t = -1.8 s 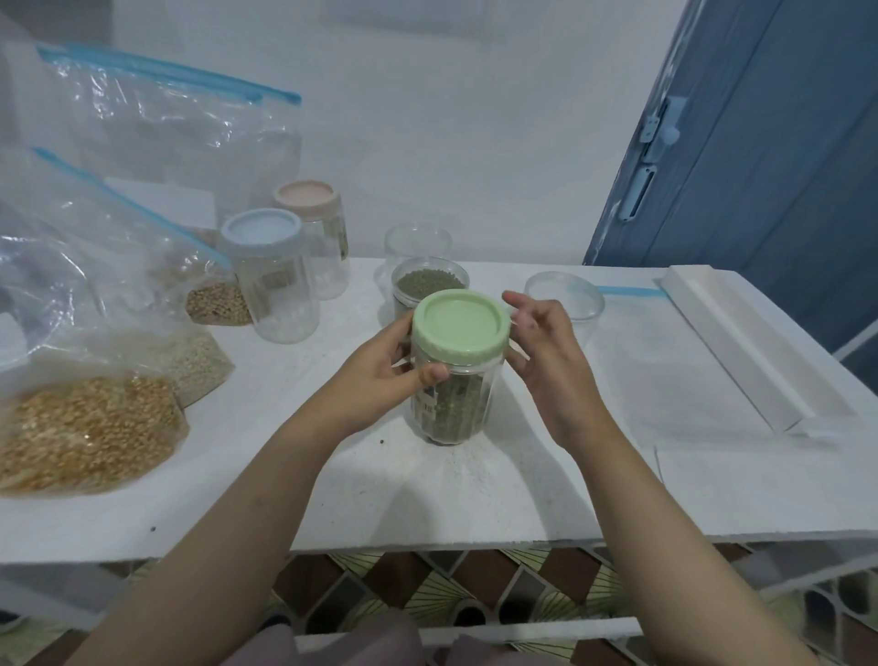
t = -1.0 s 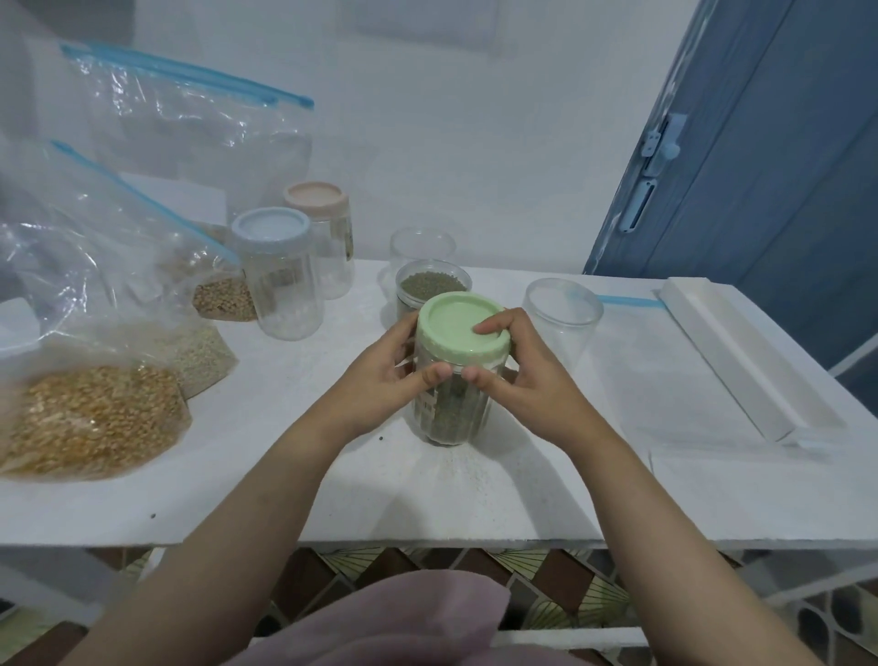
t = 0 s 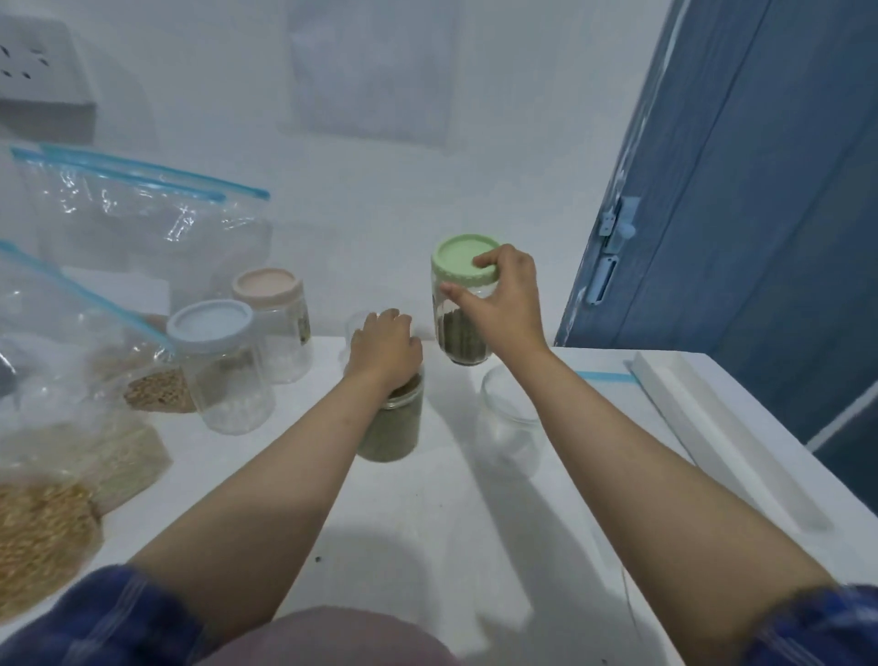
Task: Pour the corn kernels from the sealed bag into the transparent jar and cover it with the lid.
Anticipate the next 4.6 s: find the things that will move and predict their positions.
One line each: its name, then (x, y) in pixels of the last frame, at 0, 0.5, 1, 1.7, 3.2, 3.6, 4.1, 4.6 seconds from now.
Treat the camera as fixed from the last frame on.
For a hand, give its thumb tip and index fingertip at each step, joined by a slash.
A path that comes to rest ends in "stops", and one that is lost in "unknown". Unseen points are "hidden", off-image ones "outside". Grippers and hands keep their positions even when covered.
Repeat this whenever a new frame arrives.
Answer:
green-lidded jar of mung beans: (465, 302) (464, 343) stops
transparent jar with a label: (228, 379) (228, 379) (228, 379) (213, 380) (236, 555) (245, 551) stops
pale blue jar lid: (211, 324) (211, 324) (211, 324) (209, 320) (233, 482) (241, 478) (241, 477) (251, 473)
left hand: (411, 336)/(404, 321) (412, 341)/(406, 323) (326, 328)/(320, 302) (164, 337)/(201, 337) (248, 548)/(250, 456) (240, 545)/(255, 450) (250, 539)/(258, 451) (252, 544)/(257, 452)
right hand: (444, 287)/(475, 267) (450, 324)/(480, 314) (447, 329)/(441, 316) (241, 322)/(248, 311) (229, 535)/(268, 477) (277, 495)/(326, 420) (301, 475)/(337, 405) (312, 470)/(318, 433)

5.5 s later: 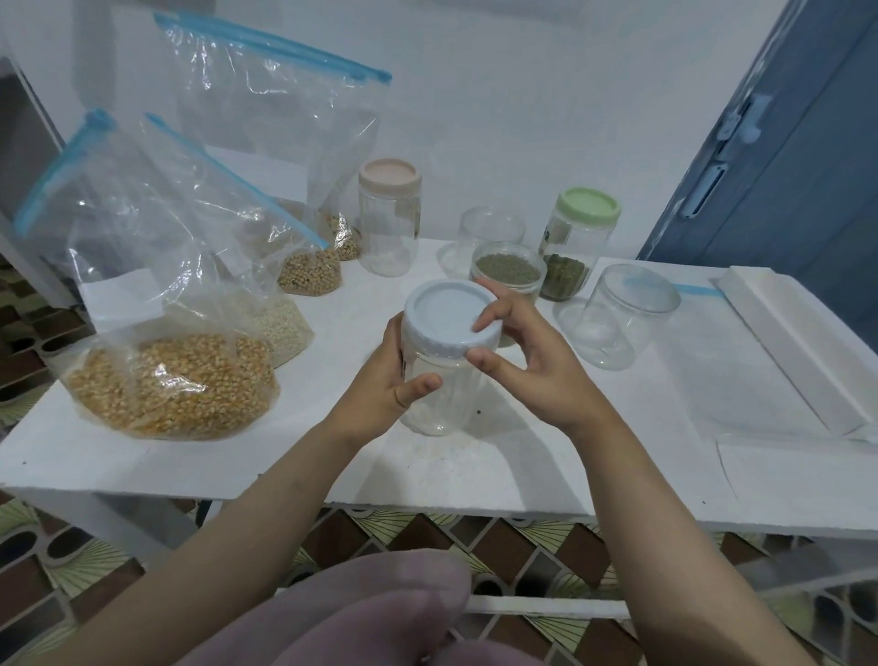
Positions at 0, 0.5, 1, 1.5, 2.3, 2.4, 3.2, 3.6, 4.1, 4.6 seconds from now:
transparent jar with a label: (443, 379) (443, 376) (449, 369) (465, 352) (476, 349) stops
pale blue jar lid: (451, 316) (452, 312) (459, 300) (536, 374) (542, 390) stops
zip bag of corn kernels: (144, 313) (144, 313) (144, 313) (144, 313) (144, 313) (144, 313) (144, 313) (90, 305) (83, 308) (115, 301)
left hand: (456, 371)/(427, 312) (457, 365)/(430, 309) (460, 358)/(438, 305) (467, 364)/(449, 324) (334, 297)/(327, 270) (256, 275)/(251, 244) (46, 198)/(27, 162) outside/(23, 108) outside/(10, 128) (23, 130)/(53, 142)
right hand: (465, 347)/(475, 330) (447, 353)/(480, 323) (465, 332)/(490, 308) (560, 349)/(555, 359) (452, 274)/(438, 278) (391, 244)/(378, 249) (129, 178)/(144, 165) (52, 149)/(54, 155) (89, 140)/(68, 149) (160, 144)/(139, 154)

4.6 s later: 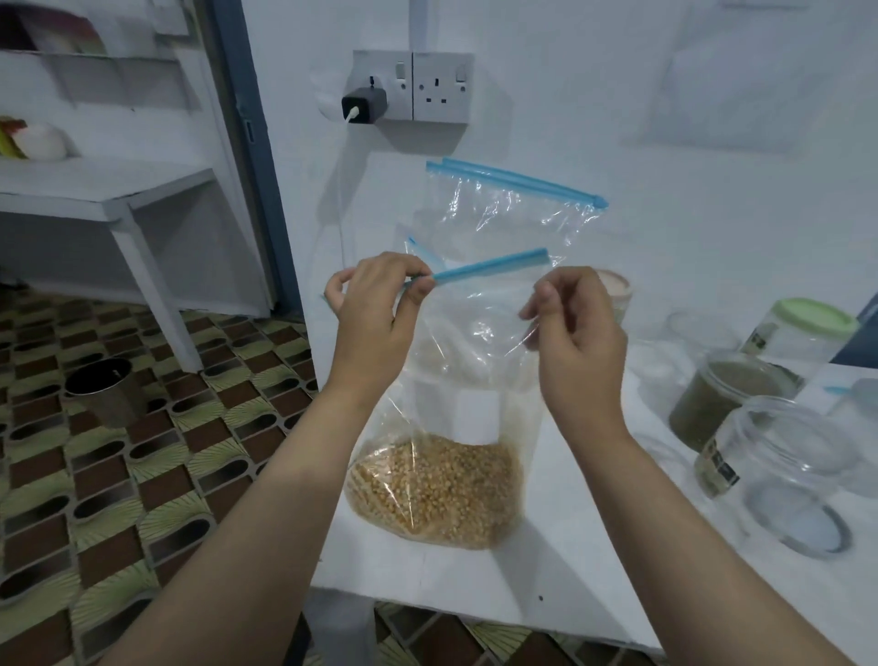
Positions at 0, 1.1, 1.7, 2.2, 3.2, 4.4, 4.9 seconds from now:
zip bag of corn kernels: (446, 412) (630, 408) (640, 416) (639, 414) (635, 427) (628, 414) (583, 385)
left hand: (423, 273)/(429, 279) (513, 228)/(521, 239) (555, 266)/(535, 277) (544, 261)/(545, 243) (540, 292)/(533, 273) (513, 317)/(541, 336) (548, 248)/(571, 275)
right hand: (549, 288)/(542, 298) (825, 283)/(821, 293) (791, 314)/(815, 283) (813, 294)/(798, 295) (810, 310)/(820, 330) (863, 291)/(841, 314) (808, 346)/(790, 344)

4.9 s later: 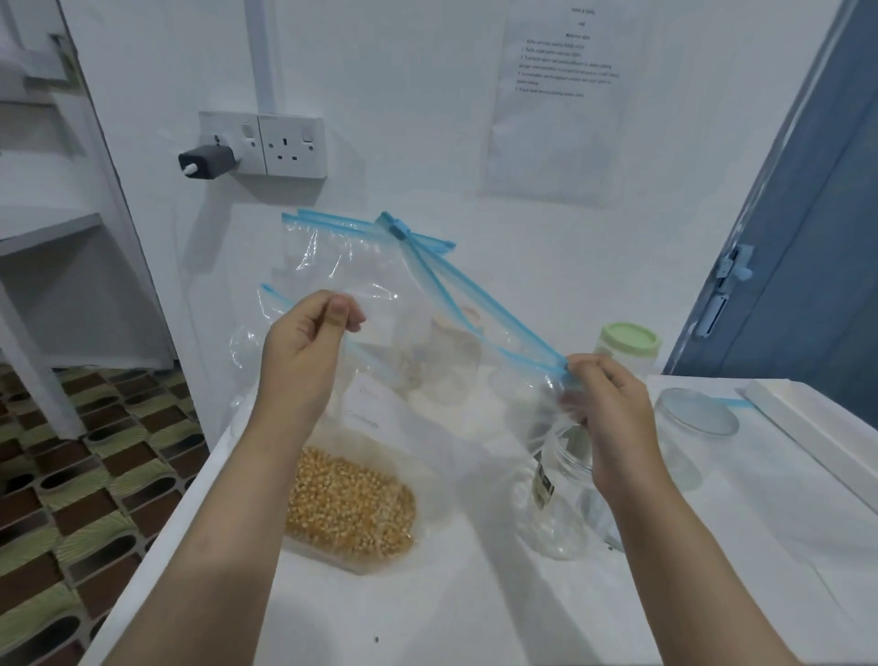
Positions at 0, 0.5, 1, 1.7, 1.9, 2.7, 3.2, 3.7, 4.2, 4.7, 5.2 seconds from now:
zip bag of corn kernels: (401, 419) (398, 441) (403, 444) (412, 450) (426, 447) (450, 430) (448, 440) (451, 446) (445, 399) (448, 341) (448, 343)
left hand: (340, 296)/(359, 320) (359, 314)/(378, 337) (355, 391)/(363, 372) (281, 440)/(293, 467) (289, 434)/(301, 435) (300, 394)/(290, 386) (292, 424)/(311, 418) (301, 401)/(322, 410) (278, 324)/(304, 337) (275, 255)/(303, 268) (285, 219)/(314, 234)
right hand: (574, 368)/(560, 367) (467, 315)/(465, 314) (470, 297)/(472, 315) (489, 309)/(487, 323) (518, 302)/(513, 320) (544, 292)/(536, 311) (534, 295)/(528, 313) (585, 318)/(571, 336) (596, 275)/(578, 294) (616, 217)/(597, 230) (632, 234)/(614, 247)

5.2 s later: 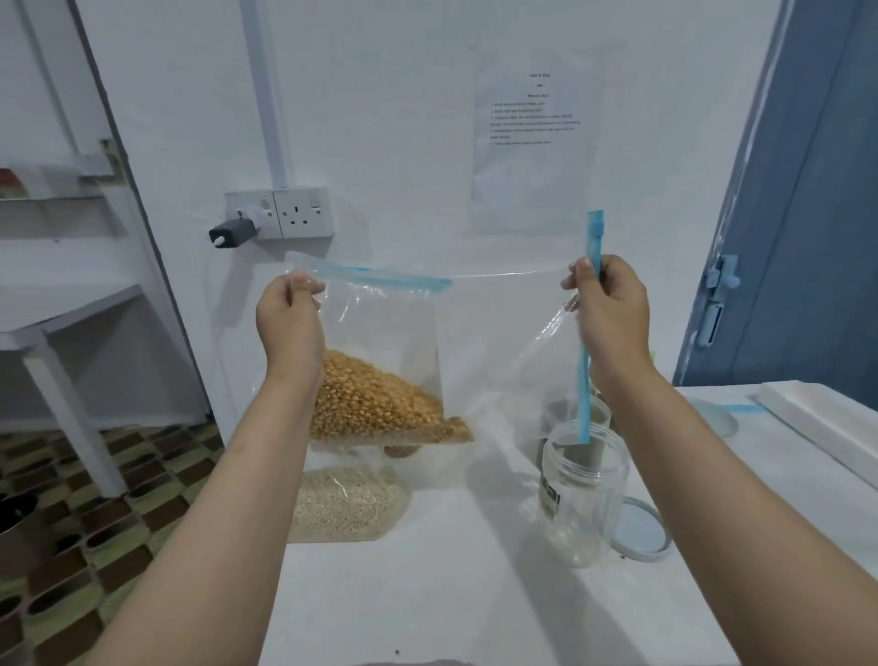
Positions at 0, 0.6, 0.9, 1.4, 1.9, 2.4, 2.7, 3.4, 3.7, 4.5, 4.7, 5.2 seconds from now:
zip bag of corn kernels: (439, 367) (460, 359) (470, 358) (476, 347) (483, 340) (484, 338) (486, 336) (491, 332) (493, 331) (495, 323) (494, 325) (488, 323)
left hand: (296, 275)/(320, 285) (303, 241)/(330, 254) (308, 236)/(335, 251) (320, 216)/(349, 233) (335, 198)/(362, 216) (343, 189)/(369, 208) (347, 182)/(374, 201) (359, 169)/(384, 187) (363, 167)/(387, 185) (375, 150)/(397, 168) (370, 152)/(394, 169) (365, 152)/(389, 170)
right hand: (586, 258)/(573, 271) (612, 249)/(600, 263) (617, 251)/(604, 266) (624, 256)/(612, 266) (638, 264)/(622, 273) (646, 266)/(627, 279) (652, 270)/(632, 279) (658, 276)/(637, 285) (660, 275)/(639, 284) (665, 279)/(643, 281) (660, 279)/(639, 281) (652, 275)/(632, 279)

